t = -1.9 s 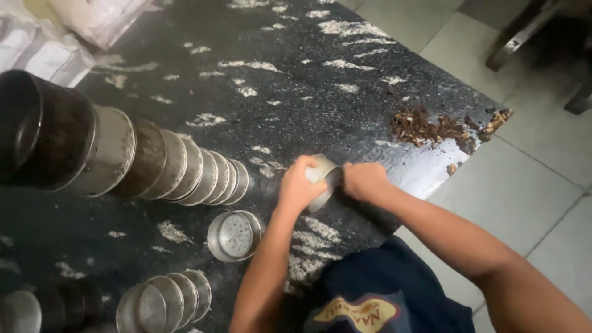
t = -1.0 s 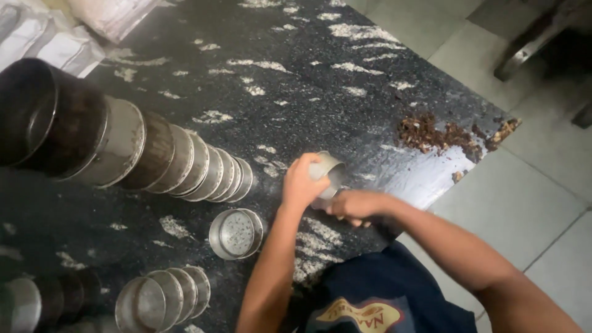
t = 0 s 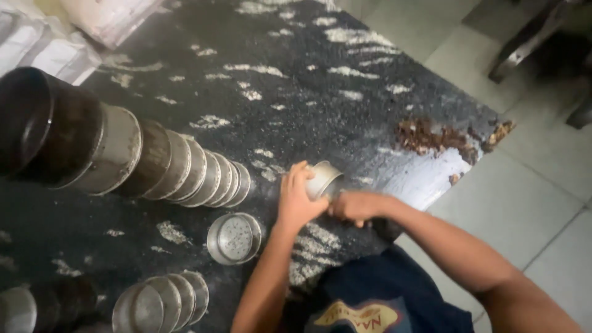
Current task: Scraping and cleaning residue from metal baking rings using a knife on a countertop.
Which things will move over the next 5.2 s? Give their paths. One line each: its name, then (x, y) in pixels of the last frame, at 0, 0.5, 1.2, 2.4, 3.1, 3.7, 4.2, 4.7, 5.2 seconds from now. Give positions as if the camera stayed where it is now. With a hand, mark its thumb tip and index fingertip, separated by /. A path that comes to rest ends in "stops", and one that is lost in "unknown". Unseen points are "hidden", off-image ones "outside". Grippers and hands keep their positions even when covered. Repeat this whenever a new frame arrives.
small round metal baking tin: (324, 181) (325, 182) (326, 188) (318, 168) (310, 175) (326, 185) (334, 194) (343, 199) (339, 210)
black-handled knife: (331, 203) (332, 209) (333, 215) (340, 220) (341, 219) (365, 223) (357, 194) (346, 228) (348, 225)
left hand: (324, 197)/(314, 171) (325, 192)/(311, 169) (324, 187)/(313, 170) (319, 183)/(305, 165) (316, 171)/(294, 150) (320, 196)/(297, 175) (319, 202)/(311, 181) (333, 200)/(328, 177) (334, 202)/(323, 173)
right hand: (336, 211)/(340, 218) (343, 201)/(348, 202) (336, 210)/(345, 216) (346, 225)/(338, 205) (354, 220)/(351, 202) (356, 214)/(355, 208) (356, 216)/(339, 191) (350, 231)/(337, 198) (351, 236)/(332, 205)

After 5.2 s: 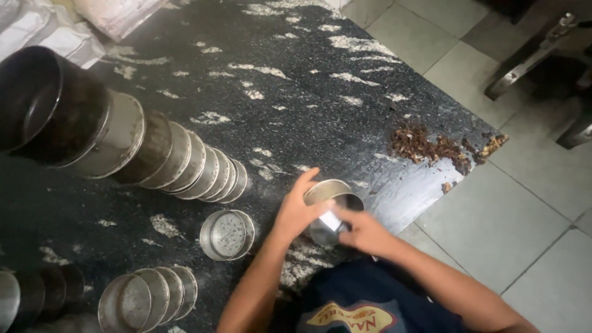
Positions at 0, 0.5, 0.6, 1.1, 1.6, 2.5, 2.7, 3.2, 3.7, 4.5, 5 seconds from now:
small round metal baking tin: (333, 211) (332, 204) (332, 198) (334, 205) (335, 208) (333, 215) (333, 198) (338, 201) (327, 185) (331, 188) (341, 198)
black-handled knife: (340, 227) (348, 217) (358, 211) (352, 216) (343, 226) (342, 232) (360, 211) (355, 214) (355, 200) (354, 211) (347, 209)
left hand: (328, 202)/(319, 173) (326, 208)/(316, 180) (325, 207)/(316, 185) (327, 209)/(319, 188) (327, 207)/(322, 184) (329, 207)/(324, 182) (326, 208)/(316, 183) (327, 210)/(320, 189) (319, 183)/(316, 166) (321, 196)/(304, 175) (330, 209)/(323, 188)
right hand: (343, 237)/(326, 206) (344, 229)/(334, 198) (348, 216)/(345, 188) (350, 219)/(339, 191) (344, 229)/(333, 197) (342, 239)/(326, 212) (350, 217)/(344, 190) (351, 215)/(340, 190) (364, 222)/(351, 192) (356, 204)/(345, 190) (350, 210)/(341, 190)

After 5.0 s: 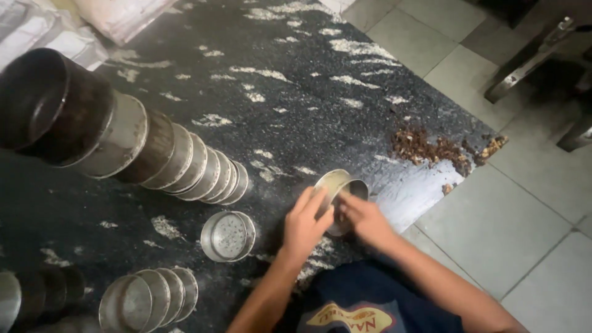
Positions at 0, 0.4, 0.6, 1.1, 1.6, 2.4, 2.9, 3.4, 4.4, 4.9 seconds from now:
small round metal baking tin: (340, 200) (343, 203) (337, 216) (339, 198) (338, 214) (344, 217) (343, 200) (333, 190) (315, 169) (324, 174)
black-handled knife: (347, 211) (357, 223) (357, 219) (358, 210) hidden hidden (353, 212) (354, 203) (352, 221) (337, 222)
left hand: (330, 210)/(322, 190) (335, 218)/(325, 192) (334, 216)/(327, 185) (328, 213)/(320, 187) (334, 218)/(330, 188) (337, 219)/(334, 190) (335, 209)/(326, 179) (327, 185)/(324, 165) (316, 196)/(300, 164) (318, 201)/(306, 165)
right hand: (349, 212)/(341, 192) (355, 207)/(347, 195) (340, 225)/(334, 217) (350, 206)/(344, 197) (339, 224)/(333, 213) (343, 229)/(337, 214) (348, 211)/(343, 212) (358, 214)/(337, 196) (351, 227)/(358, 221) (339, 210)/(337, 191)

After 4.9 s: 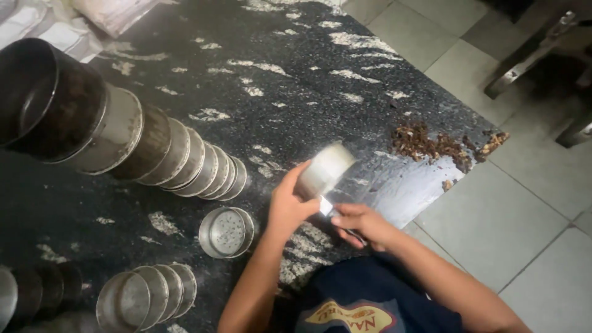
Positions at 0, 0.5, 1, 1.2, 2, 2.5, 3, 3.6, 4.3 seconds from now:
small round metal baking tin: (326, 171) (305, 156) (301, 159) (294, 160) (337, 183) (334, 204) (331, 206) (337, 194) (313, 178)
black-handled knife: (339, 219) (349, 203) (367, 202) (366, 196) (351, 195) (342, 218) (344, 214) (356, 210) (348, 223)
left hand: (319, 199)/(308, 162) (306, 185)/(286, 155) (299, 183)/(280, 155) (287, 182)/(272, 159) (327, 207)/(312, 177) (323, 201)/(317, 168) (326, 203)/(317, 169) (324, 203)/(317, 183) (306, 177)/(295, 157)
right hand: (340, 207)/(338, 188) (367, 238)/(347, 207) (369, 206)/(368, 182) (363, 209)/(364, 204) (351, 201)/(353, 201) (343, 229)/(336, 203) (348, 235)/(338, 201) (354, 216)/(344, 190) (352, 229)/(348, 230)

